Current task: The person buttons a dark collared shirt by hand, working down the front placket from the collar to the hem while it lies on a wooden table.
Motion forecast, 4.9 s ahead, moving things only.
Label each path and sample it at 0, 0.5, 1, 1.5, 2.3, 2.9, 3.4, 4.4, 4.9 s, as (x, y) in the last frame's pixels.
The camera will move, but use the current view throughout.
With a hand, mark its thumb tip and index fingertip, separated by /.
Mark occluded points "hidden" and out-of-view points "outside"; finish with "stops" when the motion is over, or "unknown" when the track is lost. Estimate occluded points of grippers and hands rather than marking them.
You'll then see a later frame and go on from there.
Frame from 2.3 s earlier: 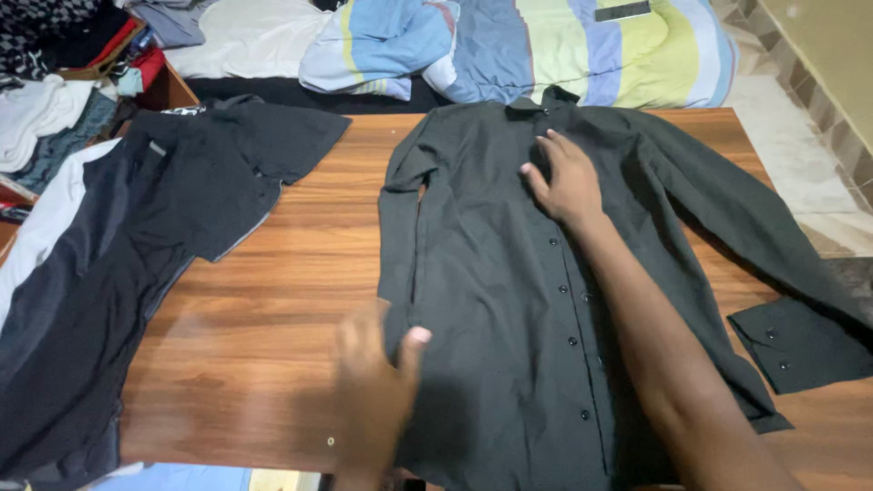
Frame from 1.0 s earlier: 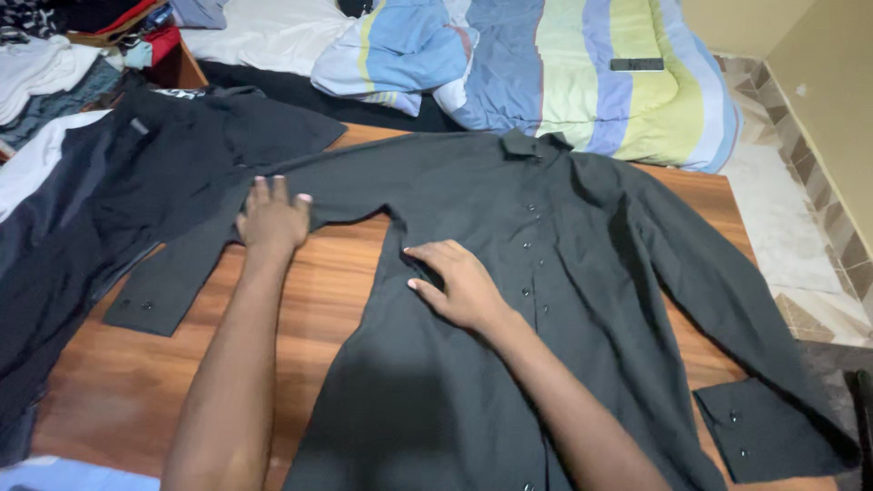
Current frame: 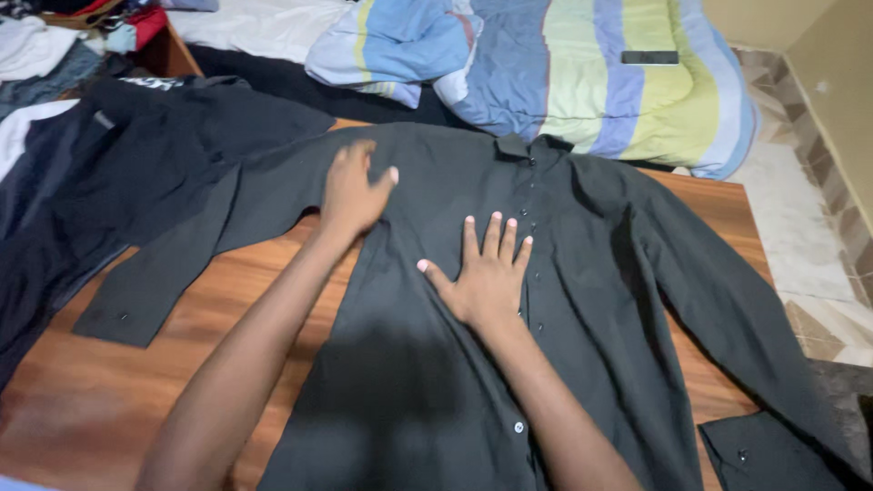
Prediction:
dark collared long-sleeve shirt: (521, 293) (523, 324) (503, 373) (504, 411) (525, 408) (537, 423) (530, 401) (529, 401) (528, 408)
left hand: (394, 178)/(371, 148) (314, 350)/(306, 326) outside/(263, 463) outside outside outside outside outside (288, 436)/(260, 421)
right hand: (423, 266)/(476, 218) (425, 271)/(477, 221) (497, 366)/(485, 275) outside outside outside outside outside outside

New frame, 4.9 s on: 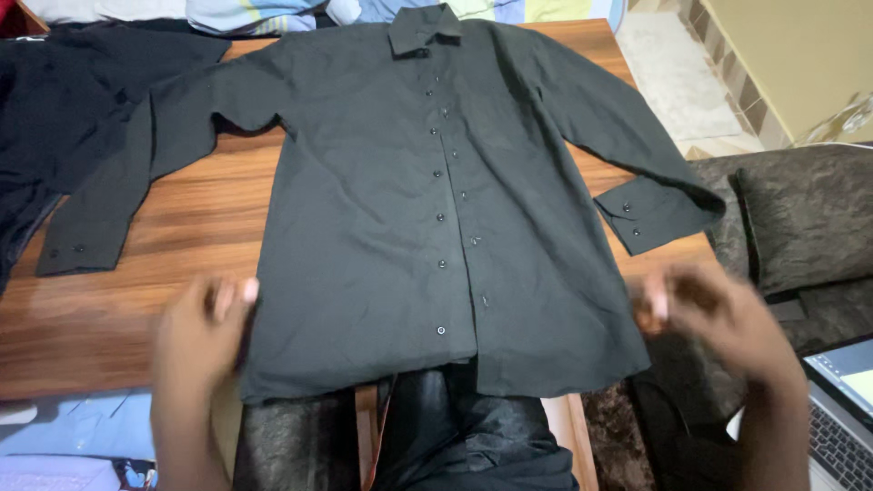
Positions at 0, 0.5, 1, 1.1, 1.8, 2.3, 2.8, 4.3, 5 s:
dark collared long-sleeve shirt: (442, 207) (435, 183) (433, 188) (437, 181) (431, 196) (436, 190) (432, 193) (422, 184) (419, 204)
left hand: (252, 288)/(227, 290) (227, 131)/(182, 109) (208, 118)/(171, 109) (228, 104)/(193, 90) (284, 127)/(258, 96) (440, 40)/(425, 21) (442, 28)/(425, 16) (462, 359)/(442, 305) (453, 415)/(451, 399)
right hand: (654, 307)/(648, 271) (634, 136)/(671, 128) (687, 131)/(688, 118) (662, 110)/(661, 92) (567, 86)/(591, 53) (564, 84)/(588, 56) (567, 76)/(599, 56) (539, 70)/(531, 35) (457, 353)/(485, 318)

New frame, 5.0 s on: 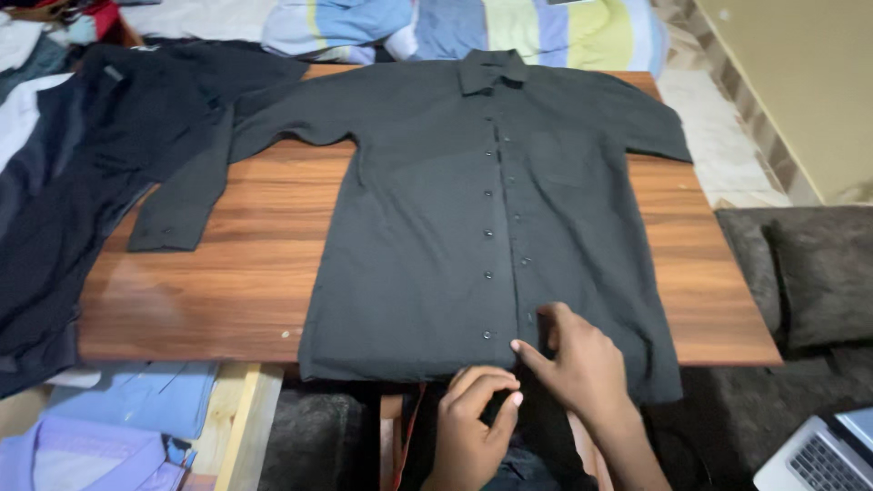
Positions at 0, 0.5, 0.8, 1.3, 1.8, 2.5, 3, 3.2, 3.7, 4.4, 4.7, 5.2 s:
dark collared long-sleeve shirt: (494, 207) (496, 216) (500, 213) (503, 212) (500, 210) (507, 205) (508, 204) (506, 203) (510, 203) (507, 209) (513, 205) (512, 217)
left hand: (513, 400)/(511, 385) (495, 402)/(498, 379) (505, 427)/(497, 395) (416, 385)/(408, 355) (350, 384)/(344, 386) (388, 226)/(344, 194) (384, 228)/(342, 197) (380, 229)/(338, 199) (530, 397)/(520, 379) (520, 411)/(511, 419) (524, 405)/(515, 397) (527, 399)/(520, 374)
right hand: (518, 345)/(544, 317) (513, 342)/(518, 326) (579, 333)/(583, 318) (669, 358)/(682, 349) (688, 379)/(686, 382) (587, 262)/(615, 220) (586, 262)/(614, 222) (584, 263)/(611, 220) (639, 254)/(664, 233) (675, 346)/(685, 332) (667, 342)/(684, 323) (515, 352)/(537, 360)

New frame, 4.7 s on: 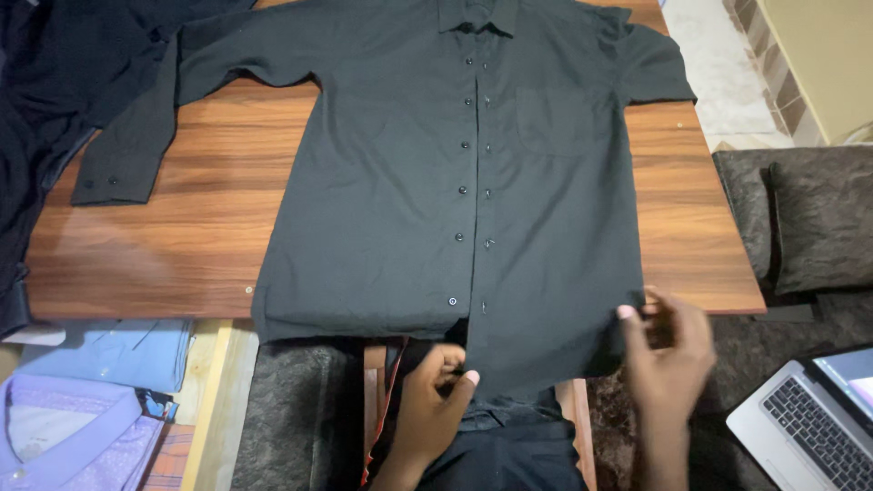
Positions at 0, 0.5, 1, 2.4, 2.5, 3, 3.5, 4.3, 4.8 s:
left hand: (475, 373)/(468, 366) (478, 368)/(473, 342) (443, 330)/(442, 310) (450, 308)/(451, 300) (449, 308)/(450, 300) (442, 307)/(449, 285) (446, 300)/(442, 288) (438, 295)/(418, 291) (440, 298)/(418, 297)
right hand: (624, 310)/(644, 291) (467, 321)/(491, 329) (475, 314)/(494, 332) (469, 311)/(463, 312) (468, 310)/(461, 313) (457, 308)/(453, 312) (451, 310)/(457, 310) (446, 313)/(450, 310) (447, 312)/(450, 312)

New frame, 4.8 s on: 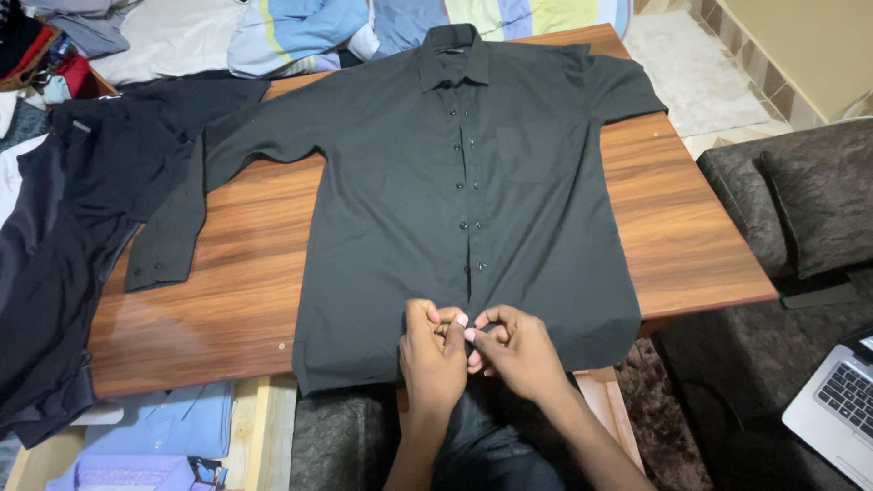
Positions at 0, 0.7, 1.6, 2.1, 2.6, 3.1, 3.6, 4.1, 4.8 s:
left hand: (460, 317)/(439, 319) (458, 318)/(439, 318) (467, 323)/(460, 310) (458, 320)/(445, 314) stops

